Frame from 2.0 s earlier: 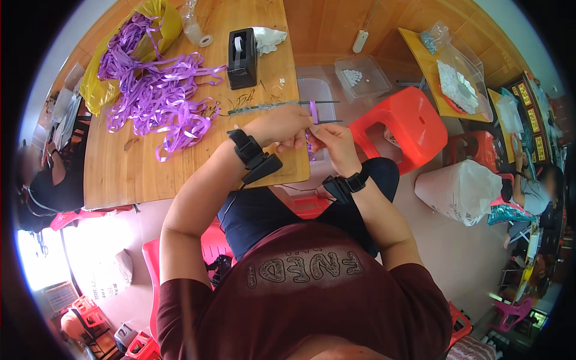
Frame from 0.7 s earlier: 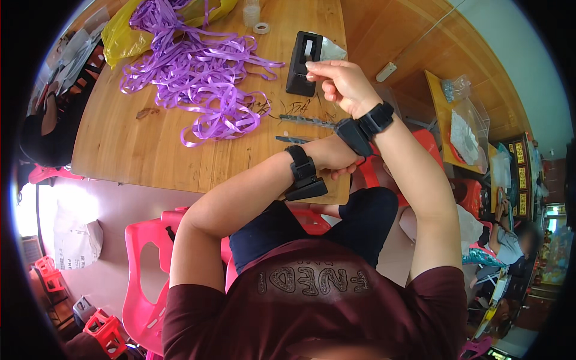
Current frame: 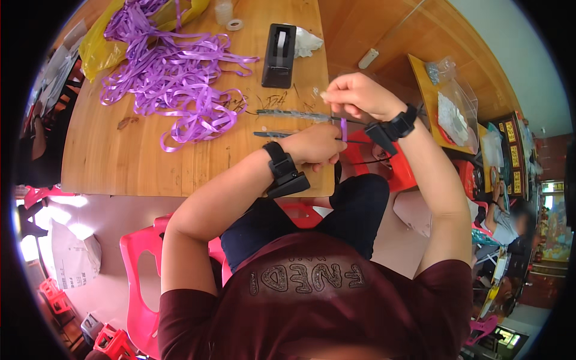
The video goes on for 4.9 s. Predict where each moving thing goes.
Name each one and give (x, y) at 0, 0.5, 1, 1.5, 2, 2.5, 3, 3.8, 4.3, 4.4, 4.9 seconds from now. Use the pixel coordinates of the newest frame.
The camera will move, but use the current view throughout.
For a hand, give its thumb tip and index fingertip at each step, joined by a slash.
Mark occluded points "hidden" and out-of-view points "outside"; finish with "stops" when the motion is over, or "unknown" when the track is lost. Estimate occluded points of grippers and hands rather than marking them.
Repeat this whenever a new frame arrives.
purple satin ribbon: (344, 130) (343, 135) (343, 135) (342, 136) (341, 131) (340, 132) (342, 132) (340, 131) (335, 131) (341, 132) (353, 138)
piece of clear tape: (318, 94) (341, 123) hidden hidden hidden hidden hidden hidden hidden hidden hidden
left hand: (342, 146)/(338, 153) (341, 147)/(337, 152) (340, 147)/(335, 152) (340, 147)/(336, 152) (339, 147)/(336, 152) (339, 147)/(337, 153) (339, 147)/(337, 153) (339, 147)/(338, 151) (339, 147)/(337, 151) (341, 147)/(340, 150) (249, 79)/(245, 72)
right hand: (325, 98)/(330, 106) (345, 127)/(350, 126) (349, 126)/(360, 122) (344, 131)/(343, 131) (361, 126)/(351, 128) (339, 131)/(326, 128) (354, 116)/(332, 124) (346, 128)/(338, 128) (346, 124)/(331, 126) (346, 123)/(332, 126) (358, 124)/(352, 123)

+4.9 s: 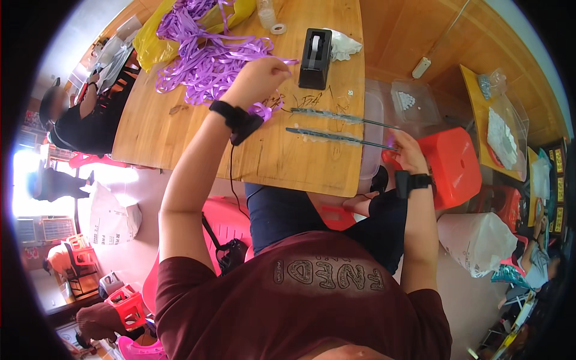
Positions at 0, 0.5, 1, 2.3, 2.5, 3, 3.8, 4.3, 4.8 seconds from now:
purple satin ribbon: (267, 108) (269, 114) (336, 139) (412, 170) (403, 157) (395, 130) (369, 150) (360, 166) (356, 163)
left hand: (289, 79)/(287, 73) (309, 73)/(307, 73) (354, 117)/(360, 120) (406, 178)/(412, 168) (397, 202)/(406, 192) (384, 153)/(388, 146) (371, 131)/(379, 119) (349, 205)/(349, 198) (344, 203)/(334, 200)
right hand: (399, 132)/(393, 131) (420, 130)/(423, 120) outside (418, 161)/(416, 156) (410, 149)/(408, 143) (394, 124)/(390, 116) (349, 177)/(351, 187) (340, 212)/(339, 219) (344, 210)/(340, 220)

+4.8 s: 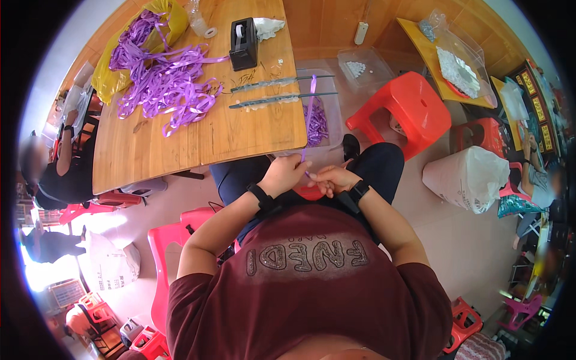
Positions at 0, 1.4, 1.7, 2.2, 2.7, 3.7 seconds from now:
left hand: (308, 166)/(299, 167) (306, 192)/(298, 192) (305, 192)/(297, 192) (305, 192)/(298, 192) (308, 180)/(299, 181) (316, 151)/(312, 152)
right hand: (312, 174)/(311, 186) (316, 139)/(310, 149) (319, 122)/(313, 131) (318, 103)/(314, 107) (313, 152)/(316, 160) (311, 182)/(319, 184)

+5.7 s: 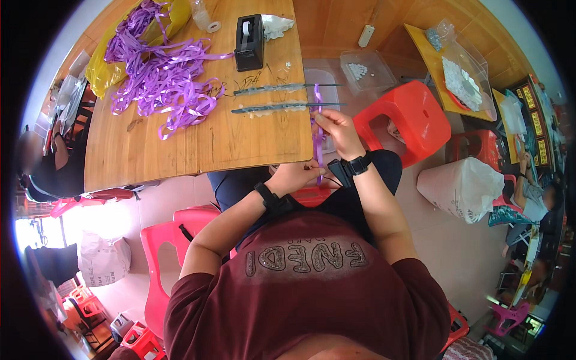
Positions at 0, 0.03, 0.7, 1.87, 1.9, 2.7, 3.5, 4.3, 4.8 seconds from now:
purple satin ribbon: (320, 135) (320, 135) (322, 150) (326, 147) (326, 147) (317, 85) (322, 102) (321, 118) (321, 122)
left hand: (323, 172)/(319, 172) (323, 173)/(319, 172) (330, 189)/(329, 200) (337, 228)/(342, 223) (339, 225)/(346, 220) (315, 81)/(313, 83) (318, 85)/(313, 86) (316, 83)/(315, 84) (314, 82)/(312, 83)
right hand: (318, 116)/(310, 114) (317, 118)/(310, 116) (316, 121)/(312, 114) (330, 150)/(322, 139) (330, 151)/(320, 142) (314, 60)/(310, 58) (318, 115)/(316, 122) (321, 155)/(323, 154) (323, 170)/(318, 164)

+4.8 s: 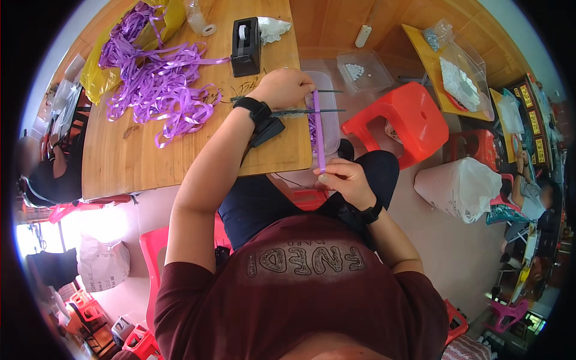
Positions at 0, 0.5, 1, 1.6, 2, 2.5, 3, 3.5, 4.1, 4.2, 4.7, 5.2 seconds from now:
purple satin ribbon: (319, 129) (319, 128) (320, 128) (316, 89) (316, 91) (318, 103) (317, 104) (317, 104) (320, 106) (320, 102) (315, 99) hidden
left hand: (311, 87)/(309, 88) (312, 87)/(310, 90) (311, 87)/(309, 90) (302, 74)/(303, 80) (307, 77)/(307, 82) (313, 90)/(310, 91) (311, 89)/(309, 92) (315, 107)/(313, 120) (319, 113)/(315, 126) (319, 115)/(313, 130) stops
right hand: (322, 178)/(317, 171) (315, 175)/(312, 179) (321, 174)/(317, 170) (314, 71)/(309, 64) (314, 75)/(308, 71) (325, 98)/(316, 91) (319, 114)/(313, 117) (318, 115)/(313, 120) (256, 40)/(258, 43) (248, 41)/(252, 44) (242, 41)/(249, 41) (243, 47)/(251, 51)

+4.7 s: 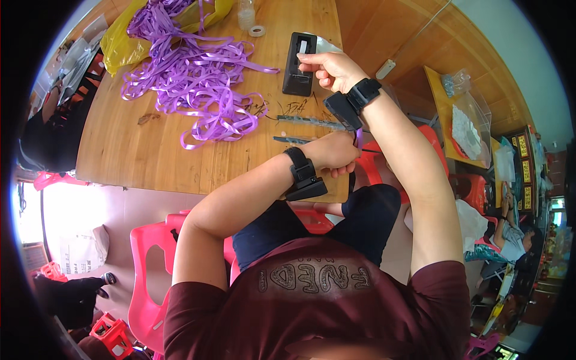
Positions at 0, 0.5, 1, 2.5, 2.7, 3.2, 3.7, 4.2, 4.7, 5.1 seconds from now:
piece of clear tape: (301, 54) (301, 62) (302, 101) hidden hidden hidden hidden hidden hidden hidden
right hand: (300, 58)/(304, 58) (305, 66)/(310, 73) (302, 97)/(309, 102) (366, 140)/(358, 140) (365, 140)/(354, 139) (370, 139)/(359, 140) (352, 140)/(342, 139) (365, 129)/(346, 132) (360, 136)/(356, 146) (362, 135)/(360, 138)

